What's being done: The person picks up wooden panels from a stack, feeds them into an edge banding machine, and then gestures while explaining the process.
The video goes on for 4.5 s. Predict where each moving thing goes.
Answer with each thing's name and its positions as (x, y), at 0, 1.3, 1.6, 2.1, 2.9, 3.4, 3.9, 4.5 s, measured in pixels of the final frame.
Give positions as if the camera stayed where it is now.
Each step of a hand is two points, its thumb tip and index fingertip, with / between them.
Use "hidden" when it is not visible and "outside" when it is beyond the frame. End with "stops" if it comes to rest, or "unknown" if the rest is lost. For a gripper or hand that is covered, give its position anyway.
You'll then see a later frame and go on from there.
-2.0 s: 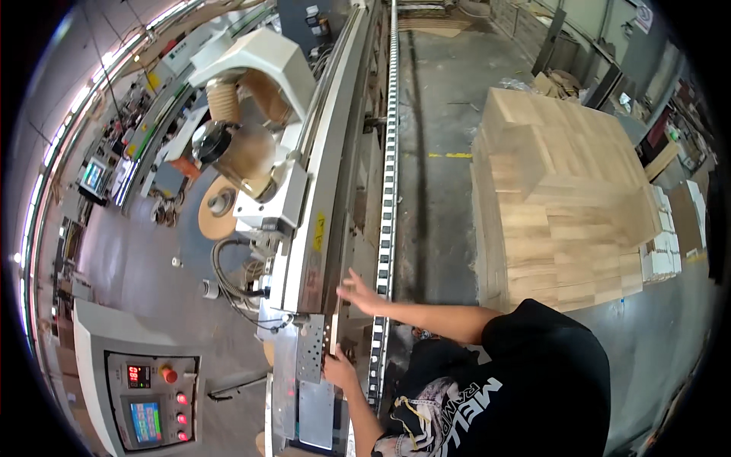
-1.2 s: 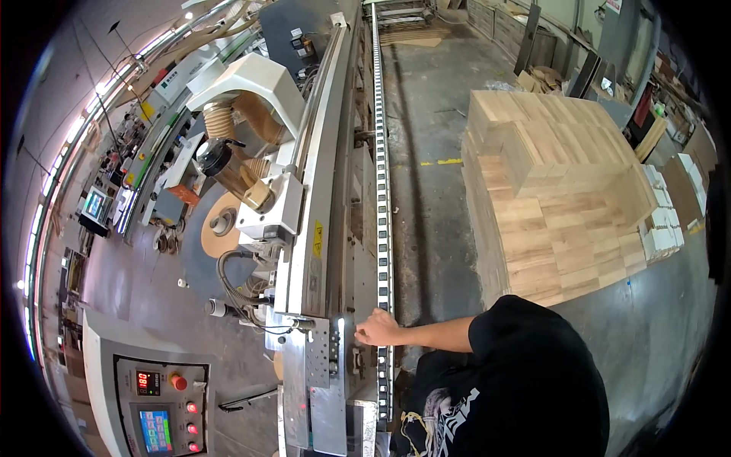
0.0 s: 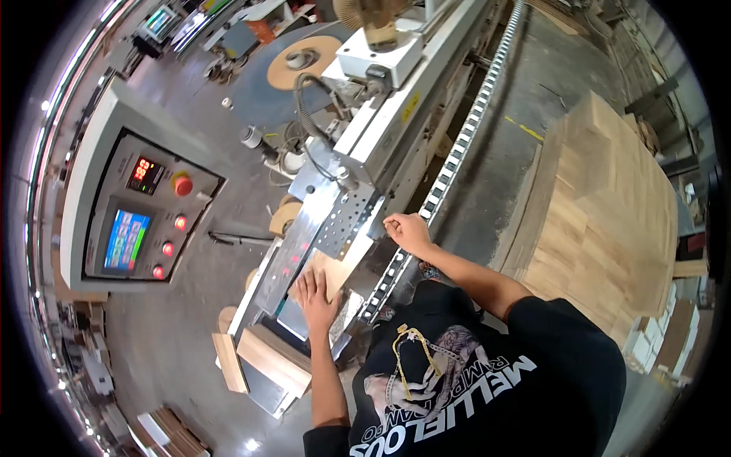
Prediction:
light wooden panel: (335, 267) (368, 226) (371, 214) hidden hidden hidden hidden hidden
light wooden panel: (272, 361) (272, 361) (272, 361) (268, 360) (261, 354) (332, 283) (325, 266) (339, 258)
left hand: (341, 293)/(321, 271) (360, 248)/(342, 242) (365, 239)/(347, 239) (279, 356)/(259, 368) (288, 365)/(257, 374) (345, 312)/(317, 290) (342, 286)/(317, 274) (342, 284)/(323, 269)
right hand: (386, 226)/(387, 224) (392, 197)/(393, 195) (404, 176)/(405, 172) (383, 218)/(394, 217) (386, 215)/(398, 219) (387, 213)/(397, 214) (360, 250)/(375, 230) (373, 228)/(377, 221)

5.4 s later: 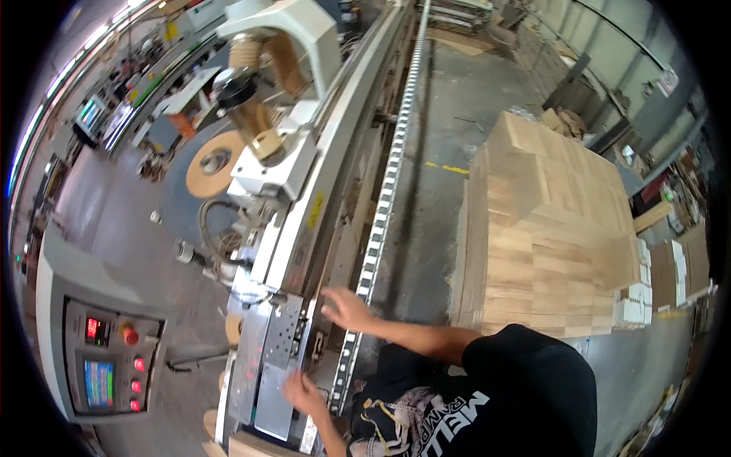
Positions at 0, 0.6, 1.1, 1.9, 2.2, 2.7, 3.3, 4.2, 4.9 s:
light wooden panel: (257, 450) hidden hidden (287, 384) (280, 374) (279, 376) (280, 373) (305, 323) hidden
left hand: (302, 378)/(295, 373) (280, 451)/outside (270, 440)/(260, 451) (303, 404)/(270, 393) (296, 387)/(273, 376) (292, 389)/(267, 384) (295, 394)/(270, 388) (302, 343)/(286, 354) (284, 408)/(271, 406)
right hand: (322, 307)/(325, 289) (321, 317)/(325, 308) (321, 315)/(324, 304) (322, 315)/(325, 304) (318, 316)/(320, 306) (291, 357)/(298, 339) (302, 344)/(307, 330) (317, 276)/(319, 273) (323, 318)/(331, 313)

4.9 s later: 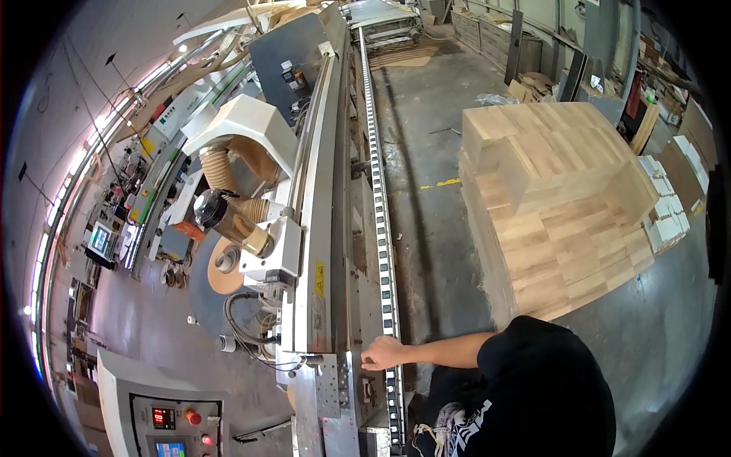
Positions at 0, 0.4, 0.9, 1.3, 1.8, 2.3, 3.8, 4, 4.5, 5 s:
light wooden panel: hidden hidden hidden hidden outside (348, 428) (352, 396) (354, 385) (348, 368) hidden
left hand: (353, 454)/(341, 456) (358, 450)/(346, 453) (358, 453)/(345, 456) (358, 456)/outside outside (369, 443)/(333, 437) (359, 418)/(338, 419) (359, 409)/(346, 415) (357, 392)/(345, 401) (361, 415)/(344, 417)
right hand: (363, 367)/(369, 361) (365, 364)/(371, 358) (365, 363)/(371, 358) (365, 363)/(371, 358) (365, 363)/(371, 358) (364, 362)/(369, 358) (358, 368)/(360, 363) (355, 357)/(358, 353) (347, 317)/(354, 330) (487, 372)/(446, 370)

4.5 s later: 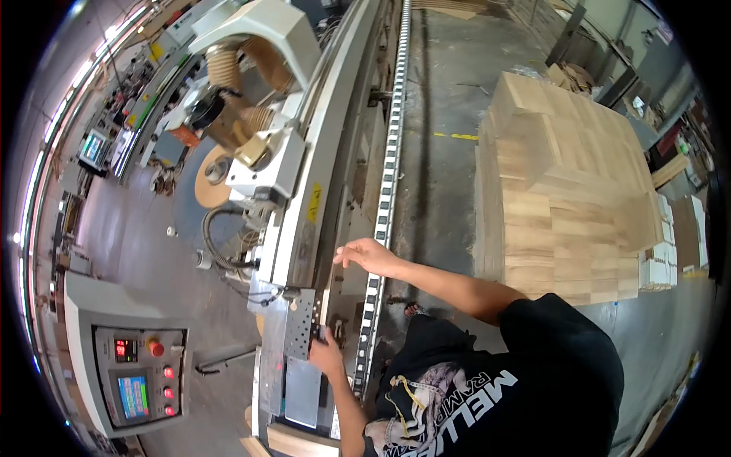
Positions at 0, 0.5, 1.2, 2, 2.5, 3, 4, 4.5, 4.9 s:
light wooden panel: (303, 443) hidden hidden hidden (293, 447) (297, 438) (298, 409) (315, 366) (309, 363)
left hand: (330, 330)/(316, 338) (330, 359)/(312, 356) (336, 348)/(316, 343) (330, 364)/(312, 360) (299, 431)/(286, 434) (303, 432)/(295, 451) (316, 426)/(277, 421) (332, 363)/(305, 353) (327, 387)/(304, 378)
right hand: (340, 250)/(343, 266) (539, 392)/(495, 380) (629, 358)/(578, 371) outside (255, 365)/(224, 374) outside (422, 338)/(417, 328) (338, 325)/(346, 314) (333, 323)/(332, 319)

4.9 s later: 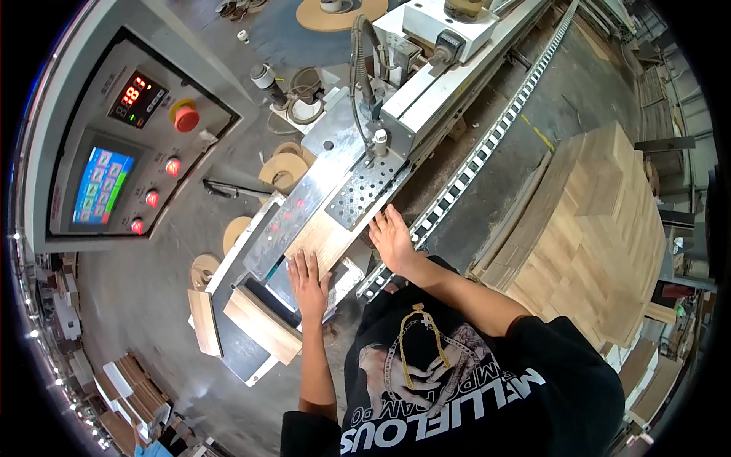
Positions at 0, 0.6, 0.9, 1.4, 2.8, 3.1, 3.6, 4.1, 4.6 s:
light wooden panel: (328, 238) (369, 213) (384, 198) hidden hidden hidden hidden hidden hidden
light wooden panel: (262, 327) (262, 327) (262, 327) (262, 327) (318, 275) (331, 260) (334, 241) stops
left hand: (330, 274)/(313, 252) (353, 245)/(331, 228) (372, 222)/(356, 224) (324, 277)/(296, 273) (344, 287)/(300, 270) (351, 275)/(318, 247) (345, 259)/(317, 227) unknown
right hand: (391, 207)/(380, 204) (424, 177)/(412, 180) (439, 151)/(427, 159) (442, 217)/(450, 218) outside (595, 415)/outside (495, 456)/(459, 429) (472, 423)/(470, 373) (440, 238)/(429, 228)

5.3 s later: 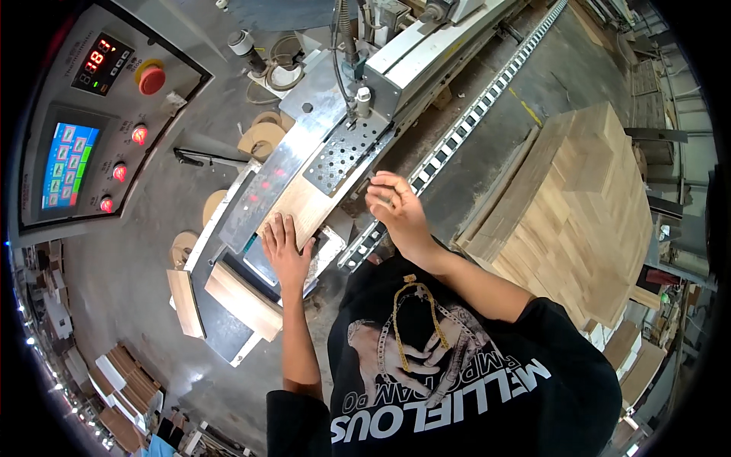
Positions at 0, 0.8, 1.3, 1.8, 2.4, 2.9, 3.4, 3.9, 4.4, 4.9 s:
light wooden panel: (306, 206) (308, 202) (355, 169) (378, 149) hidden hidden hidden hidden hidden hidden
light wooden panel: (242, 303) (242, 303) (242, 303) (242, 303) (242, 303) (237, 295) (233, 289) (265, 260) (314, 217) (313, 197)
left hand: (312, 241)/(289, 216) (315, 238)/(291, 215) (342, 204)/(319, 187) (387, 172)/(367, 159) (374, 204)/(372, 202) (245, 297)/(229, 313) (258, 289)/(232, 305) (239, 296)/(223, 302) (318, 247)/(288, 220) (329, 213)/(305, 189)
right hand: (372, 206)/(375, 181) (368, 171)/(359, 170) (412, 134)/(399, 139) (467, 114)/(448, 98) (479, 171)/(430, 149) (399, 249)/(392, 235) (375, 265)/(374, 257) (402, 215)/(396, 227) (377, 196)/(370, 199) (369, 173)/(357, 172)

